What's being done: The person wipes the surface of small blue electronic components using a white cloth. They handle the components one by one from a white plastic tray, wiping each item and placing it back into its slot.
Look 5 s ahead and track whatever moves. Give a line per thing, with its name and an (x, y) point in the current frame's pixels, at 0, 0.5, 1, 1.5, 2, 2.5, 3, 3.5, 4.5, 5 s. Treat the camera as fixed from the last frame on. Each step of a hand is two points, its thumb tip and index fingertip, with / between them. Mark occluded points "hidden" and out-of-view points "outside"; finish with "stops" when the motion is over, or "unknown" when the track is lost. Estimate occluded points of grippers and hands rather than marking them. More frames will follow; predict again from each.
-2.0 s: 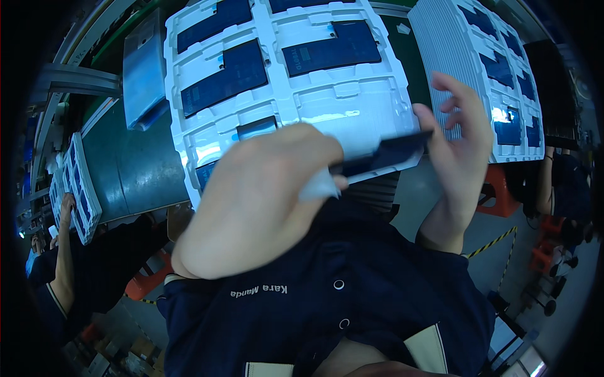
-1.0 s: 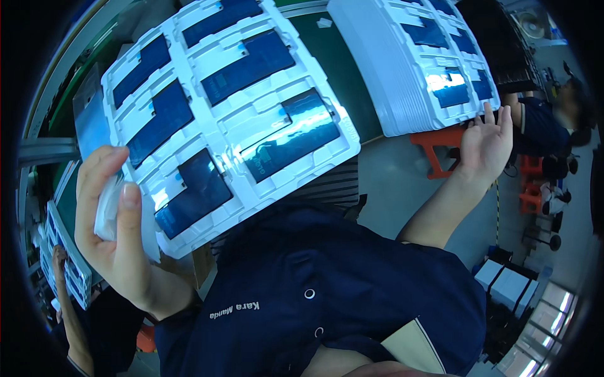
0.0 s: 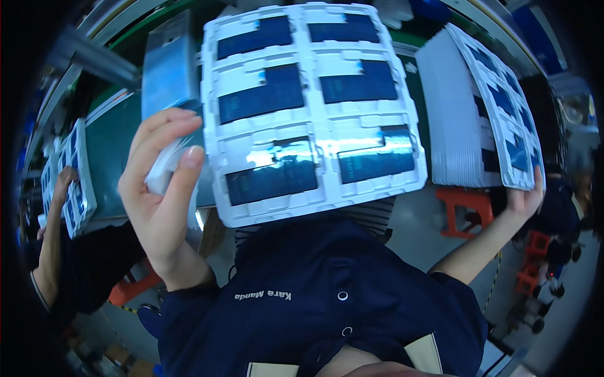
bundle of white sheets: (172, 170) (178, 156) (198, 164) (205, 156) (169, 206) (189, 199) (195, 195) (245, 189) (220, 233) (248, 193)
white six-slot plastic tray: (505, 108) (389, 83) (321, 94) (318, 90) (323, 103) stops
blue L-shaped battery: (516, 154) (390, 145) (294, 171) (284, 172) (260, 192) (260, 192) (260, 192) (283, 169) (278, 221) (289, 174)
blue L-shaped battery: (501, 99) (359, 56) (275, 87) (273, 87) (246, 98) stops
blue L-shaped battery: (482, 59) (321, 4) (250, 32) (256, 30) (258, 36) stops
blue L-shaped battery: (512, 82) (401, 24) (340, 18) (345, 21) stops
blue L-shaped battery: (527, 120) (431, 72) (361, 68) (356, 75) (331, 84) stops
blue L-shaped battery: (535, 165) (458, 143) (402, 147) (384, 154) (372, 164) stops
thin translucent white sheet: hidden hidden hidden hidden hidden hidden (228, 186) (329, 97) (273, 175) hidden
left hand: (197, 153)/(194, 127) (195, 136)/(195, 117) (216, 152)/(207, 119) (220, 150)/(211, 114) (149, 193)/(145, 127) (165, 180)/(173, 163) (168, 176)/(183, 155) (254, 198)/(239, 171) (236, 232)/(229, 218) (247, 194)/(261, 168)
right hand: (538, 171)/(531, 151) (459, 177)/(432, 142) (381, 189)/(336, 195) (370, 185)/(315, 231) (252, 218)/(247, 153) (251, 165)/(250, 156) (244, 179)/(241, 169) (360, 108)/(364, 86) (314, 161)/(289, 129) (326, 140)/(316, 122)

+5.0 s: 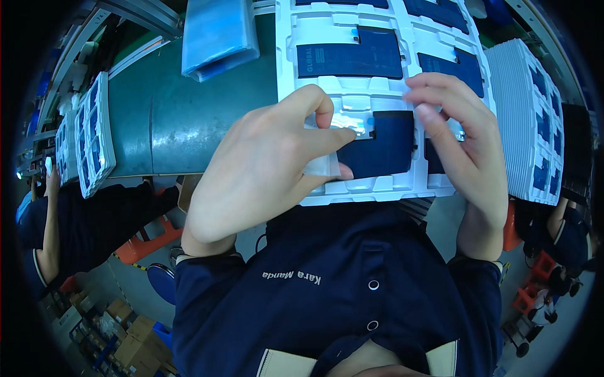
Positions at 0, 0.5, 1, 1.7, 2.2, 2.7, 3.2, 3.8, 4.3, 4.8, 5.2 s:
bundle of white sheets: (322, 164) (266, 76) (271, 10) (297, 91) (272, 133) (272, 67) (312, 53) outside outside outside (250, 21)
blue L-shaped battery: (379, 151) (364, 154) stops
blue L-shaped battery: (355, 57) (355, 57) (355, 57) (383, 92) (354, 142) (362, 73) (369, 56) (358, 59) stops
blue L-shaped battery: outside outside outside outside outside outside outside outside outside outside (314, 47)
thin translucent white sheet: hidden hidden outside (377, 26) (345, 59) (348, 45) hidden hidden hidden hidden hidden
left hand: (318, 165)/(343, 138) (283, 32)/outside outside (310, 100)/(310, 83) (292, 139)/(292, 118) (306, 79)/(304, 68) (326, 56)/(335, 27) outside outside outside (270, 37)/(266, 28)
right hand: (421, 122)/(415, 101) (363, 98)/(356, 46) outside/(374, 3) (393, 28)/(386, 12) (374, 53)/(371, 40) (385, 47)/(367, 8) (379, 28)/(381, 19) outside outside outside outside

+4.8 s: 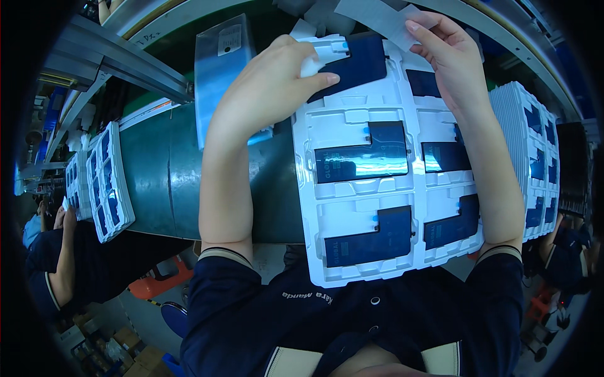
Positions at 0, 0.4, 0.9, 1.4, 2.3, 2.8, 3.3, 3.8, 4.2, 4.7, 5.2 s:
bundle of white sheets: (310, 67) (269, 127) (291, 116) (308, 61) (386, 48) (412, 75) (404, 121) (404, 120) (402, 49) (427, 52) (444, 67)
blue L-shaped battery: (354, 68) (333, 167) (348, 153) (360, 74) (371, 79) (379, 83) stops
blue L-shaped battery: (422, 84) (422, 84) (422, 84) (422, 84) (422, 84) (447, 84) (452, 165) (448, 156) (447, 69) (456, 90) (456, 90)
thin translucent white sheet: (377, 17) (344, 74) (345, 75) hidden hidden hidden hidden hidden hidden hidden hidden
thin translucent white sheet: hidden hidden hidden hidden (419, 51) (456, 39) (433, 75) (425, 78) hidden hidden hidden
left hand: (330, 79)/(312, 66) (291, 148)/(285, 135) (308, 139)/(301, 128) (330, 71)/(323, 69) (401, 6)/(391, 1) (420, 89)/(403, 65) (407, 141)/(418, 129) (406, 142)/(407, 129) (427, 79)/(411, 71) (444, 65)/(439, 37) (467, 38)/(457, 30)
right hand: (415, 30)/(409, 20) (370, 72)/(368, 54) (369, 71)/(363, 56) (399, 37)/(394, 14) (433, 51)/(421, 42) (483, 54)/(476, 43) (451, 73)/(447, 62) (443, 78)/(440, 64) (468, 59)/(464, 42) (471, 61)/(465, 47) (475, 80)/(469, 67)

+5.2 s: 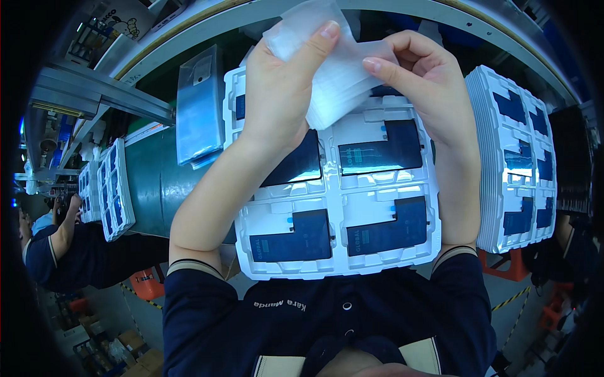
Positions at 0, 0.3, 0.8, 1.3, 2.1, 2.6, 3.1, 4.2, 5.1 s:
bundle of white sheets: (326, 66) (326, 70) (349, 150) (346, 162) (325, 188) (325, 182) (353, 145) (344, 232) (348, 311)
blue L-shaped battery: (385, 151) (385, 151) (389, 151) (396, 168) (376, 224) (380, 218) (392, 150) (381, 156) (381, 156)
blue L-shaped battery: (390, 231) (390, 231) (390, 231) (390, 231) (390, 231) (390, 231) (390, 231) (390, 231) (389, 302)
thin translucent white sheet: (363, 61) (364, 47) (411, 76) (430, 87) (385, 147) (378, 144) hidden hidden hidden
thin translucent white sheet: hidden hidden hidden hidden hidden hidden hidden (415, 223) (382, 247)
left hand: (330, 27)/(336, 23) (300, 17)/(322, 13) (351, 159)/(342, 131) (351, 188)/(346, 165) (327, 213)/(329, 197) (332, 206)/(332, 189) (358, 165)/(360, 139) (352, 239)/(354, 208) (326, 303)/(337, 298)
right hand: (370, 67)/(370, 56) (397, 57)/(390, 51) (439, 97)/(439, 85) (443, 103)/(444, 88) (403, 149)/(399, 130) (405, 142)/(398, 110) (415, 131)/(416, 117) (438, 211)/(446, 194) (411, 234)/(416, 226)

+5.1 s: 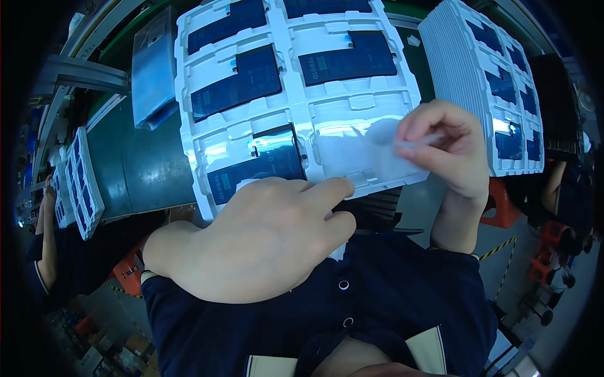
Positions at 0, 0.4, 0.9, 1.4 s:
bundle of white sheets: (337, 250) (341, 243) (334, 176) (357, 160)
blue L-shaped battery: (387, 233) (387, 230) (392, 182) (388, 155)
left hand: (309, 244)/(321, 234) (315, 235)/(323, 224) (330, 181)/(340, 172) (353, 170)/(345, 148)
right hand: (399, 144)/(403, 134) (393, 140)/(397, 133) (428, 130)/(433, 92) (527, 161)/(533, 161)

